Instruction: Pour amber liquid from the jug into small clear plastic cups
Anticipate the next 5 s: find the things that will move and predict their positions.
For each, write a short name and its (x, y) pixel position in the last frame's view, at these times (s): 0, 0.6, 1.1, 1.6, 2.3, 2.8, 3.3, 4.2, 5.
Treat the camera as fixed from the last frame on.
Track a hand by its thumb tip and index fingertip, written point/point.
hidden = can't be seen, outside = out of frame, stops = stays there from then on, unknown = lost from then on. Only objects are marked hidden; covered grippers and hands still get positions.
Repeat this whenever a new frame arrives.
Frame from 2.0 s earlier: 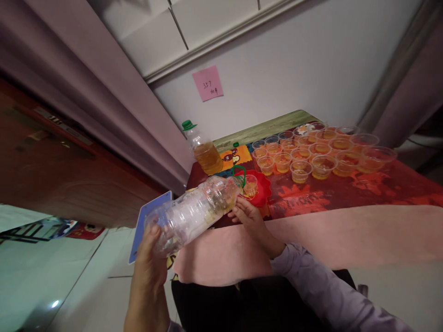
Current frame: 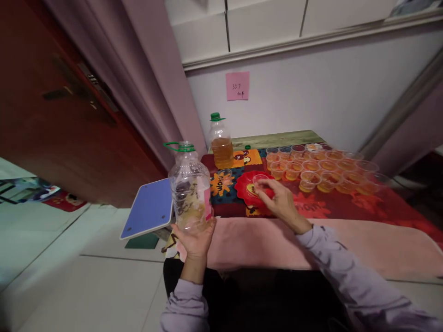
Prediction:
large clear plastic jug with green handle and no cap: (190, 191) (194, 191) (197, 190) (196, 190) (196, 190) (201, 190) (207, 199) (208, 192) (210, 189)
small clear plastic cup: (261, 184) (259, 180) (291, 179) stops
small clear plastic cup: hidden hidden hidden hidden (227, 178) (255, 182) stops
left hand: (171, 222)/(191, 207) (170, 222)/(191, 207) (171, 222)/(191, 208) (170, 225)/(190, 208) (173, 225)/(193, 211) (176, 224)/(193, 212) (175, 219)/(187, 210) (182, 191)/(182, 188) (185, 182)/(182, 184)
right hand: (255, 190)/(255, 184) (258, 182)/(263, 164) (287, 177)/(293, 158) (283, 177)/(289, 166) (227, 180)/(225, 179) (260, 184)/(257, 184) (246, 194)/(248, 180) (245, 197)/(241, 188) (246, 197)/(241, 188)

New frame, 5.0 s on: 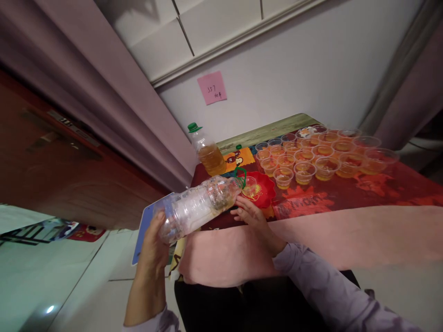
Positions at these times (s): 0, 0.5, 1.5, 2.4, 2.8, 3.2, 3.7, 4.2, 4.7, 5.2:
large clear plastic jug with green handle and no cap: (197, 207) (196, 206) (194, 201) (196, 189) (198, 180) (198, 174) (196, 197) (216, 191) (204, 198) (195, 188)
left hand: (166, 210)/(168, 209) (164, 206)/(168, 207) (162, 199)/(164, 200) (166, 177)/(168, 179) (178, 159)/(172, 162) (181, 151)/(171, 153) (162, 216)/(183, 211) (198, 222)/(197, 209) (215, 226)/(196, 202) (212, 198)/(187, 198)
right hand: (236, 209)/(233, 197) (236, 209)/(232, 197) (236, 210)/(231, 197) (235, 209)/(231, 195) (237, 206)/(231, 193) (237, 206)/(230, 194) (227, 210)/(226, 197) (212, 213)/(224, 194) (204, 224)/(216, 192) (247, 249)/(245, 244)

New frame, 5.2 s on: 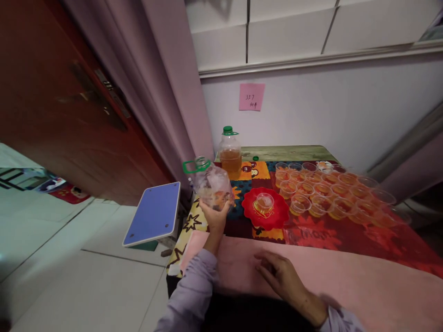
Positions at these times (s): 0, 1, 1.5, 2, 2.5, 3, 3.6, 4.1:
large clear plastic jug with green handle and no cap: (213, 187) (221, 182) (222, 181) (219, 180) stops
small clear plastic cup: (264, 204) (264, 204) (262, 202) (285, 203) (338, 218) (342, 223) stops
left hand: (226, 201)/(201, 195) (236, 205)/(206, 192) (237, 208)/(208, 191) (235, 206)/(206, 190) (234, 205)/(205, 190) unknown
right hand: (256, 263)/(252, 257) (261, 253)/(259, 255) (258, 205)/(266, 189) (277, 209)/(284, 190) (326, 219)/(343, 207) (329, 221)/(353, 209) (279, 219)/(281, 212) (275, 227)/(280, 216)

